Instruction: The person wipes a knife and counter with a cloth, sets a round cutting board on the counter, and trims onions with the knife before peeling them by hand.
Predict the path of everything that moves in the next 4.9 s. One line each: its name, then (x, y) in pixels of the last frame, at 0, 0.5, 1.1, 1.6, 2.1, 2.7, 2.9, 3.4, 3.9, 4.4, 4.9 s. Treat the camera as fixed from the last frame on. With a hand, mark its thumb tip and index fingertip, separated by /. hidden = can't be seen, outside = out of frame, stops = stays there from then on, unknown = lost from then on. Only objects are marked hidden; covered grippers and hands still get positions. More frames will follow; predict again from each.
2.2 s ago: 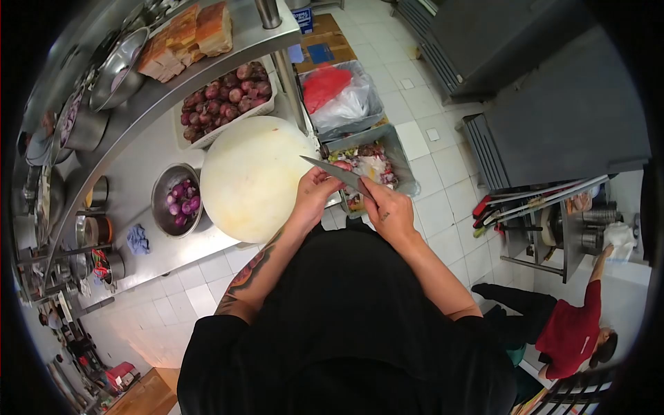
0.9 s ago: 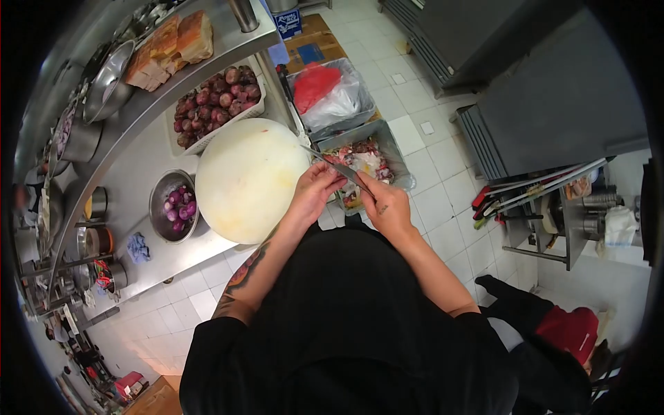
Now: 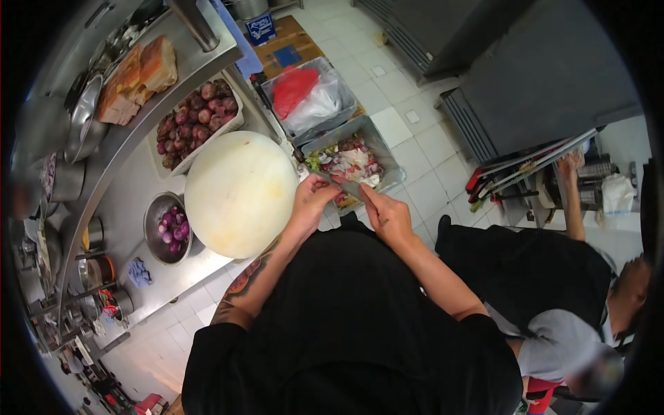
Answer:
large kitchen knife with dark handle: (348, 187) (369, 170) (328, 158) (321, 162) (299, 183) (248, 175) stops
small red onion: (330, 184) (322, 165) (301, 162) (296, 182) (283, 198) (221, 210) (219, 204) (290, 156) (317, 141) (308, 145) (299, 151)
left hand: (337, 182)/(335, 177) (309, 156)/(326, 158) (286, 159)/(305, 153) (285, 178)/(297, 167) (278, 208)/(284, 186) (217, 214)/(224, 195) (210, 213)/(214, 186) (296, 168)/(285, 139) (312, 145)/(313, 124) (316, 155)/(307, 123) (309, 161)/(299, 134)
right hand: (370, 201)/(364, 184) (373, 190)/(379, 197) (337, 184)/(343, 194) (334, 190)/(344, 201) (321, 199)/(334, 203) (264, 195)/(262, 178) (261, 196)/(251, 175) (307, 154)/(301, 142) (335, 141)/(335, 127) (325, 147)/(324, 136) (316, 151)/(320, 146)

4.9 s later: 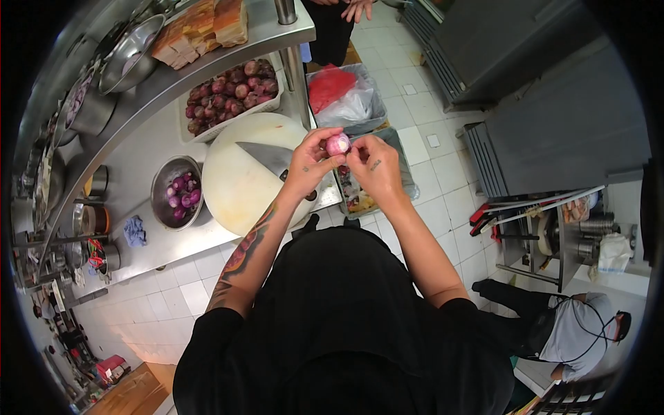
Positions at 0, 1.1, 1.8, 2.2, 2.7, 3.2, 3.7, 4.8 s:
small red onion: (337, 144) (354, 143) (360, 150) (352, 146) (350, 152) stops
left hand: (345, 156)/(341, 128) (355, 151)/(350, 128) (358, 158)/(357, 134) (340, 140)/(353, 131) (353, 149)/(355, 132) (348, 149)/(354, 134) (350, 149)/(347, 139) (355, 153)/(355, 140)
right hand: (353, 148)/(358, 144) (368, 146)/(367, 135) (373, 151)/(370, 143) (369, 149)/(369, 132) (360, 155)/(356, 137) (370, 150)/(368, 143) (361, 155)/(361, 144) (365, 156)/(363, 142)

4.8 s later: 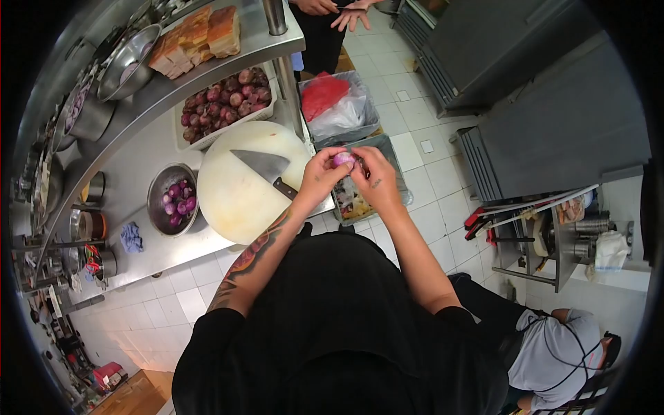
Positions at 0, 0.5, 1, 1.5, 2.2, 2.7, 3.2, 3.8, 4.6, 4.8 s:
large kitchen knife with dark handle: (267, 166) (267, 166) (267, 166) (267, 166) (267, 166) (267, 166) (267, 166) (301, 182) (359, 178) (356, 169)
small red onion: (343, 161) (347, 160) (334, 172) (300, 198) (319, 196) (309, 183) (170, 210) hidden hidden hidden
small red onion: hidden hidden hidden hidden hidden hidden hidden hidden (196, 123) (233, 126)
left hand: (347, 160)/(346, 148) (347, 157)/(352, 144) (323, 159)/(344, 156) (285, 189)/(309, 187) (310, 185)/(328, 194) (298, 174)/(317, 171) (174, 204)/(162, 195) (188, 114)/(189, 112) (185, 121)/(191, 114) (225, 124)/(232, 119)
right hand: (356, 162)/(354, 149) (363, 161)/(363, 152) (382, 155)/(391, 144) (308, 201)/(301, 185) (323, 201)/(324, 191) (359, 176)/(363, 174) (325, 189)/(324, 185) (311, 207)/(309, 189) (363, 205)/(366, 192) (361, 189)/(361, 186)

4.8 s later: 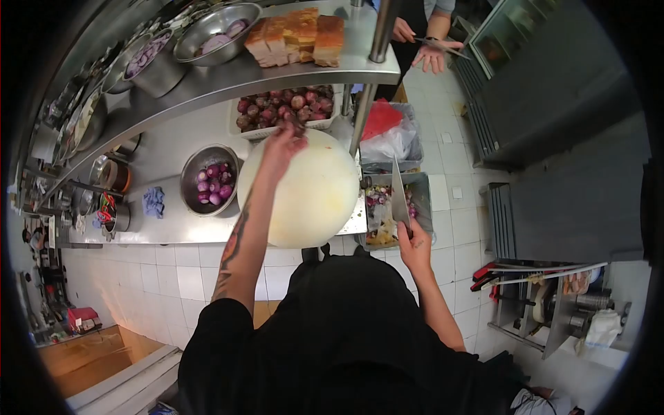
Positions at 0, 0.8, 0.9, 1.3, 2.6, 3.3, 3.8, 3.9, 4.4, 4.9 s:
large kitchen knife with dark handle: (399, 202) (393, 217) (390, 216) (387, 219) (430, 191) (393, 208) (391, 211) (391, 213) (416, 258) (402, 203)
small red onion: (295, 129) (379, 207) (378, 209) (374, 215) (398, 203) (382, 200) (380, 205) (380, 207) (394, 221) (383, 186)
left hand: (287, 124)/(294, 122) (381, 201)/(387, 199) (381, 204)/(387, 202) (380, 207)/(387, 207) (399, 199)/(399, 189) (384, 195)/(387, 192) (387, 201)/(388, 197) (387, 203)/(388, 199) (396, 216)/(395, 214) (375, 175)/(388, 184)
right hand: (400, 223)/(400, 220) (404, 239)/(408, 223) (400, 240)/(406, 221) (397, 243)/(403, 221) (414, 206)/(416, 201) (400, 231)/(408, 212) (400, 236)/(407, 216) (401, 238)/(408, 217) (413, 259)/(417, 247) (401, 227)/(401, 237)

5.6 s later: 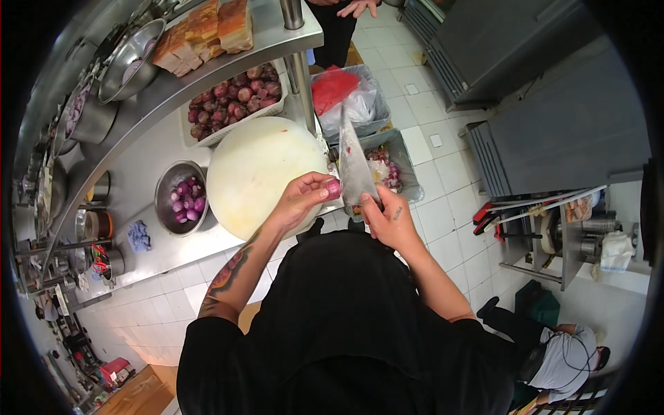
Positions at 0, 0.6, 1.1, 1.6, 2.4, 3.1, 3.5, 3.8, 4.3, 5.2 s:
large kitchen knife with dark handle: (355, 171) (310, 166) (283, 156) stops
small red onion: (331, 189) (288, 190) (279, 172) (340, 166) (341, 163) (346, 168) (342, 169) (340, 166) (351, 157) (351, 170)
left hand: (324, 186)/(332, 176) (285, 195)/(289, 180) (274, 180)/(274, 154) (338, 176)/(342, 148) (340, 172)/(338, 146) (346, 178)/(349, 153) (343, 180)/(340, 154) (346, 175)/(341, 151) (342, 153)/(349, 146) (354, 166)/(354, 157)
right hand: (363, 194)/(366, 205) (323, 182)/(332, 184) (300, 170)/(299, 156) (355, 170)/(357, 163) (355, 168)/(360, 161) (359, 171)/(358, 154) (355, 167)/(354, 157) (352, 167)/(354, 166) (381, 162)/(382, 147) (359, 170)/(357, 157)

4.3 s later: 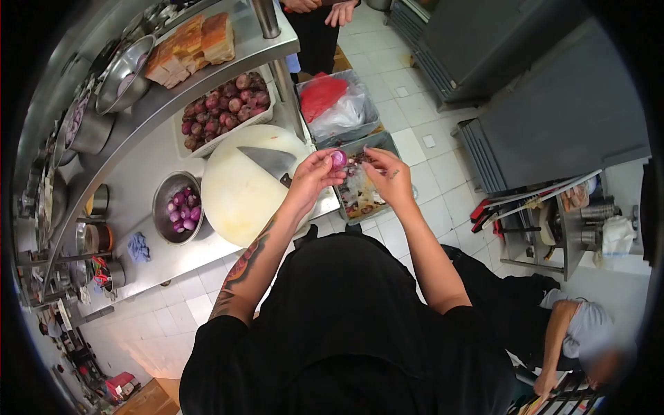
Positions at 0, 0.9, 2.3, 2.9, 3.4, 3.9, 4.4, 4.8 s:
left hand: (328, 154)/(336, 148) (341, 167)/(341, 158) (344, 168)/(342, 149) (340, 176)/(340, 156) (335, 167)/(337, 153) (332, 157)/(339, 145) (324, 148)/(333, 142) (339, 154)/(345, 147)
right hand: (367, 161)/(368, 147) (345, 170)/(343, 158) (350, 162)/(346, 148) (348, 169)/(347, 157) (349, 167)/(345, 156) (348, 165)/(346, 153) (376, 151)/(377, 149) (353, 162)/(352, 142)

